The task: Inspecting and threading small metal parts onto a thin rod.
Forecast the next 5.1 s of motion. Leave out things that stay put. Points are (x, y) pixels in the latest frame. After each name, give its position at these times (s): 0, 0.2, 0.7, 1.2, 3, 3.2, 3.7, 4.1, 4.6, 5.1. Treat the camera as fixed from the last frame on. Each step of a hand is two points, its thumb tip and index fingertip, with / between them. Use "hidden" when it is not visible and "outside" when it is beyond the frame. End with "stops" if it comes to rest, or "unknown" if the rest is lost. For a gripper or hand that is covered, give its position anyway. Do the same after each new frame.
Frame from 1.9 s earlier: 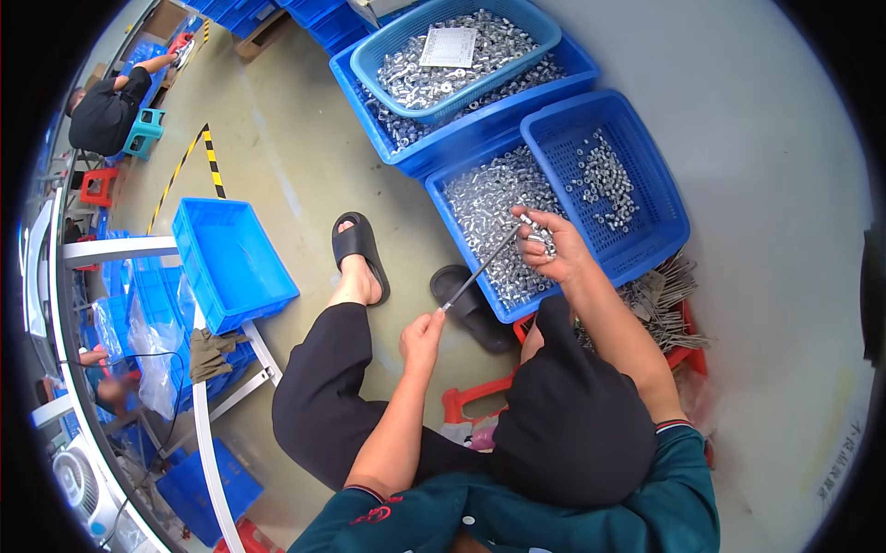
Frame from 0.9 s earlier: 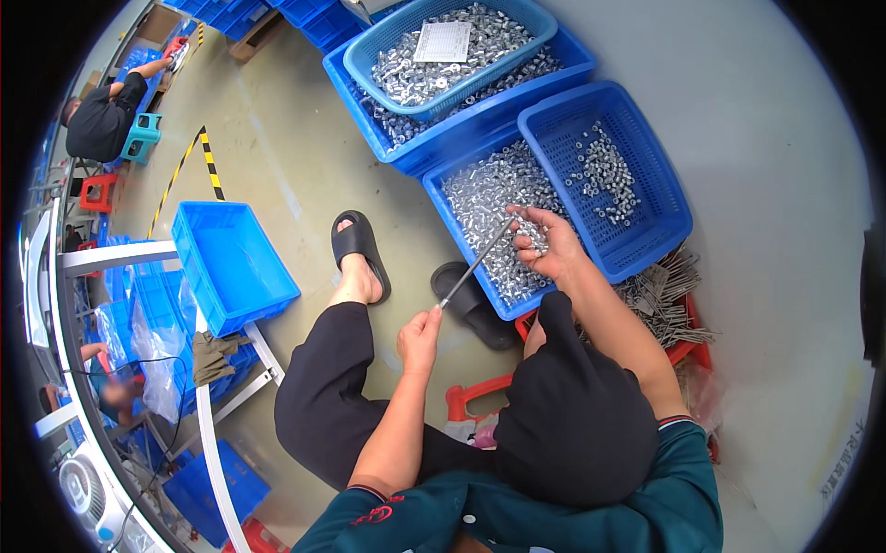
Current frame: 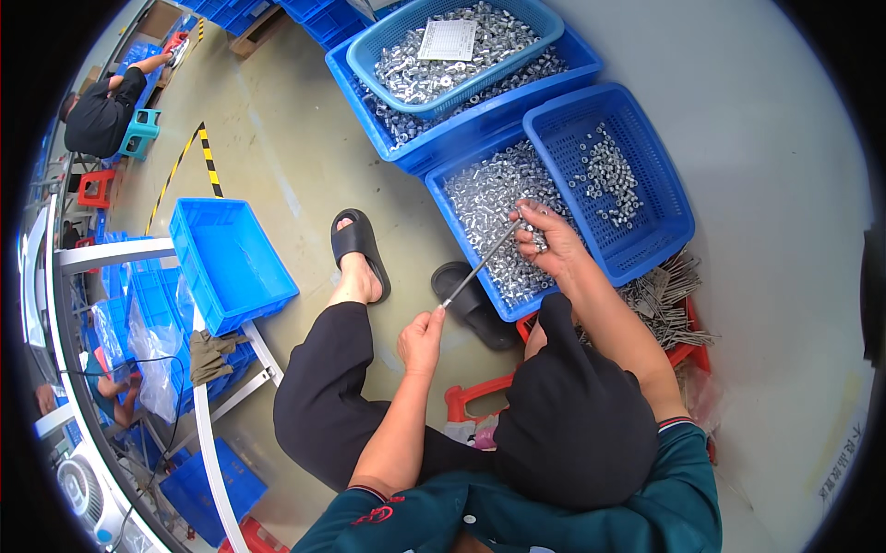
thin metal rod: (480, 264) (481, 262) (480, 263) (478, 262) (475, 239) (477, 247) (483, 259) (476, 257) (474, 247) (483, 258)
left hand: (439, 309)/(433, 333) (442, 309)/(437, 332) (440, 307)/(433, 330) (437, 304)/(429, 328) (440, 288)/(442, 314) (438, 297)/(437, 323) (441, 303)/(438, 327) (443, 294)/(443, 320) (439, 298)/(439, 324) (440, 308)/(436, 332)
right hand: (525, 208)/(521, 205) (523, 204)/(523, 201) (525, 206)/(526, 206) (521, 211)/(521, 206) (521, 213)/(508, 218) (522, 212)/(511, 216) (526, 202)/(514, 207) (502, 213)/(493, 219) (519, 216)/(504, 219) (534, 193)/(519, 205)

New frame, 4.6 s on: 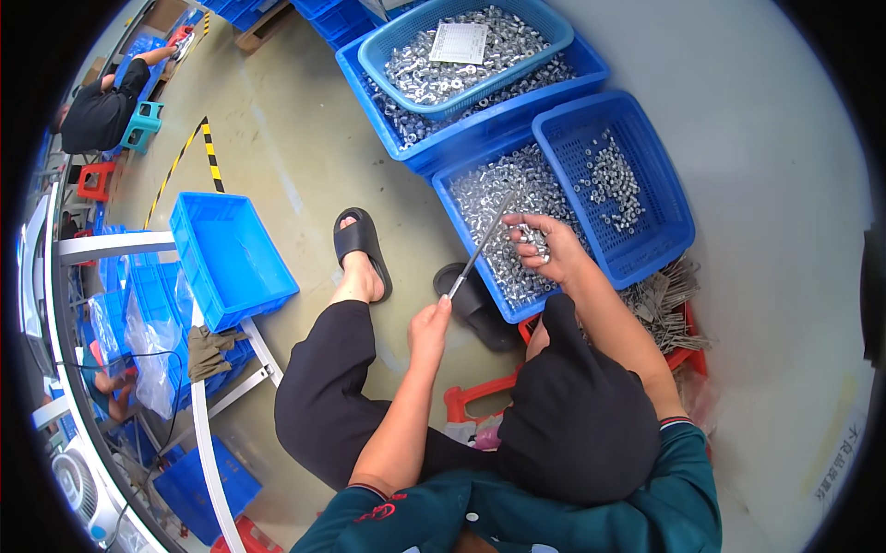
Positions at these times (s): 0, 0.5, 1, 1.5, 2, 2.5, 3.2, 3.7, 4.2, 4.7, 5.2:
handful of small metal parts: (534, 241) (548, 235) (545, 240) (543, 241) (541, 234) (543, 227) (546, 234) (546, 232) (536, 236) (549, 229) (545, 232)
left hand: (443, 298)/(442, 324) (444, 308)/(439, 332) (433, 306)/(421, 327) (437, 306)/(426, 328) (440, 307)/(433, 331) (438, 307)/(436, 330) (435, 304)/(428, 325) (438, 304)/(434, 327) (439, 297)/(440, 323) (439, 304)/(434, 330) (439, 303)/(433, 329)
right hand: (525, 219)/(510, 222) (541, 197)/(526, 209) (532, 198)/(522, 216) (523, 198)/(519, 218) (526, 197)/(517, 212) (536, 202)/(519, 204) (522, 205)/(512, 210) (527, 202)/(514, 208) (523, 215)/(505, 220) (540, 202)/(522, 204) (525, 205)/(512, 208)

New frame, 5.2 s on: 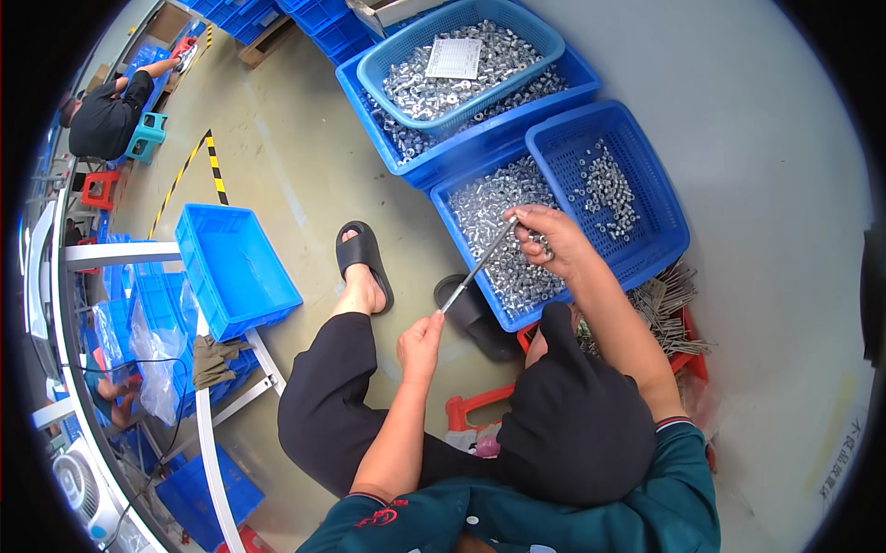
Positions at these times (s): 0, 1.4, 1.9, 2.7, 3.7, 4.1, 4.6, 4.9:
handful of small metal parts: (540, 242) (552, 245) (538, 260) (551, 248) (554, 242) (542, 249) (531, 248) (535, 244)
right hand: (520, 216)/(507, 219) (529, 216)/(521, 223) (514, 237)/(504, 239) (535, 214)/(525, 212) (545, 210)/(532, 215) (524, 220)/(512, 228) stops

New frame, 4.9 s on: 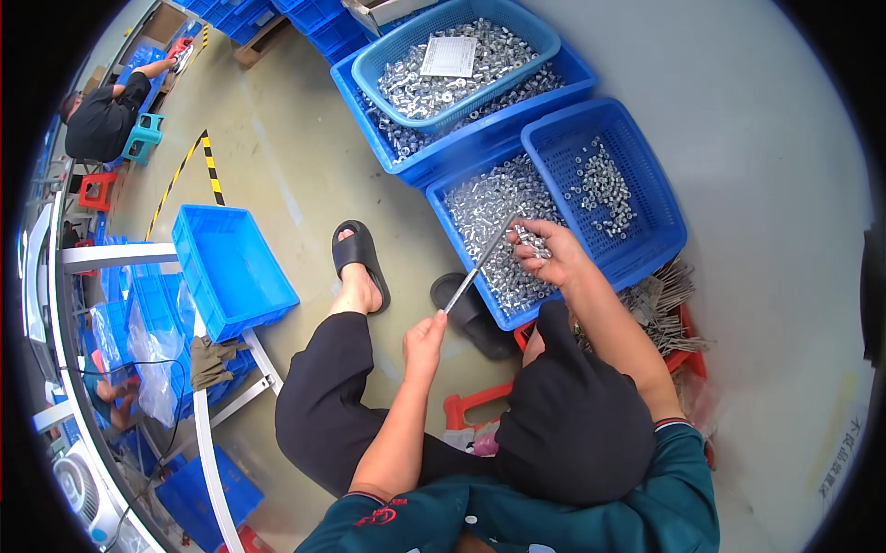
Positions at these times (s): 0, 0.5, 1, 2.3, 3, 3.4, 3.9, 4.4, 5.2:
handful of small metal parts: (533, 242) (545, 242) (550, 228) (544, 241) (551, 233) (547, 239) (519, 262) (548, 241) (550, 225)
right hand: (526, 223)/(514, 226) (535, 211)/(521, 210) (529, 221)/(523, 215) (532, 218)/(519, 220) (533, 205)/(527, 213) (528, 211)/(516, 214) (497, 252)/(485, 252) (534, 212)/(524, 219) (524, 217)/(526, 214)

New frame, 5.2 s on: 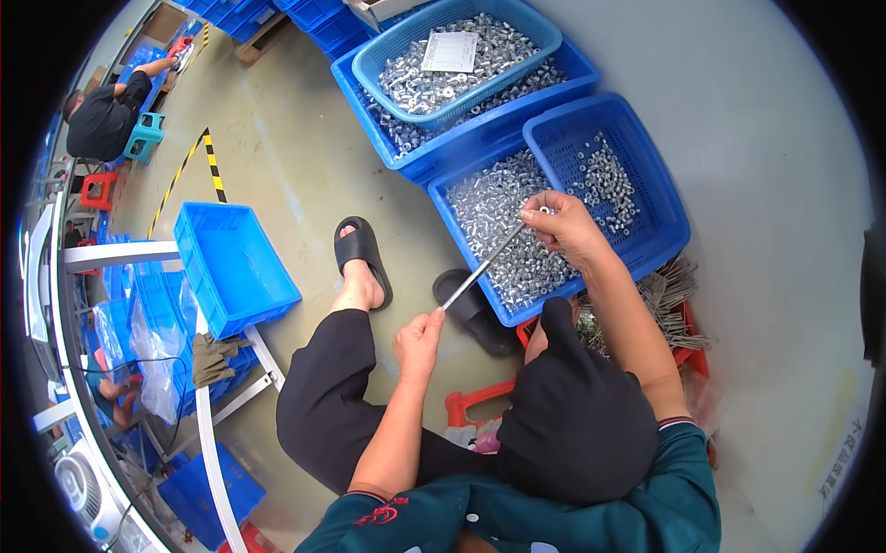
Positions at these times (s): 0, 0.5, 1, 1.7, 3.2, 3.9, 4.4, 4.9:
handful of small metal parts: (548, 221) (531, 248) (550, 232) (536, 248) (543, 239) (531, 244) (548, 235) (535, 242)
right hand: (522, 213)/(524, 210) (520, 227)/(505, 230) (540, 200)/(526, 205) (523, 210)/(504, 222) (525, 206)/(518, 220) (521, 224)/(505, 226) (538, 203)/(527, 214) (520, 205)/(513, 220)

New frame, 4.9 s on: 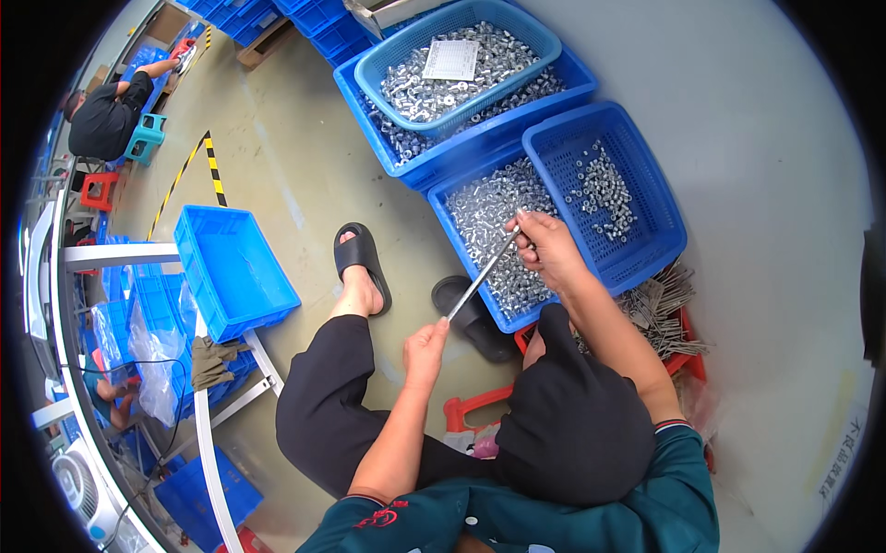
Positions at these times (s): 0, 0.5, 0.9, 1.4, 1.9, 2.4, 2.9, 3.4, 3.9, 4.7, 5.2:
thin metal rod: (482, 276) (471, 268) (483, 271) (484, 272) (471, 264) (479, 269) (477, 272) (465, 264) (484, 270) stops
handful of small metal parts: (536, 249) (531, 251) (543, 240) (549, 245) (523, 262) (545, 240) (535, 244) (526, 256) (543, 239) (537, 246) (528, 245)
right hand: (521, 212)/(514, 227) (520, 231)/(505, 232) (534, 211)/(522, 213) (536, 215)/(525, 218) (506, 233)/(490, 241) (532, 216)/(522, 219) (516, 217)/(514, 220) (518, 229)/(506, 237) (536, 214)/(526, 220) (514, 219)/(512, 223) (502, 237)/(500, 238)

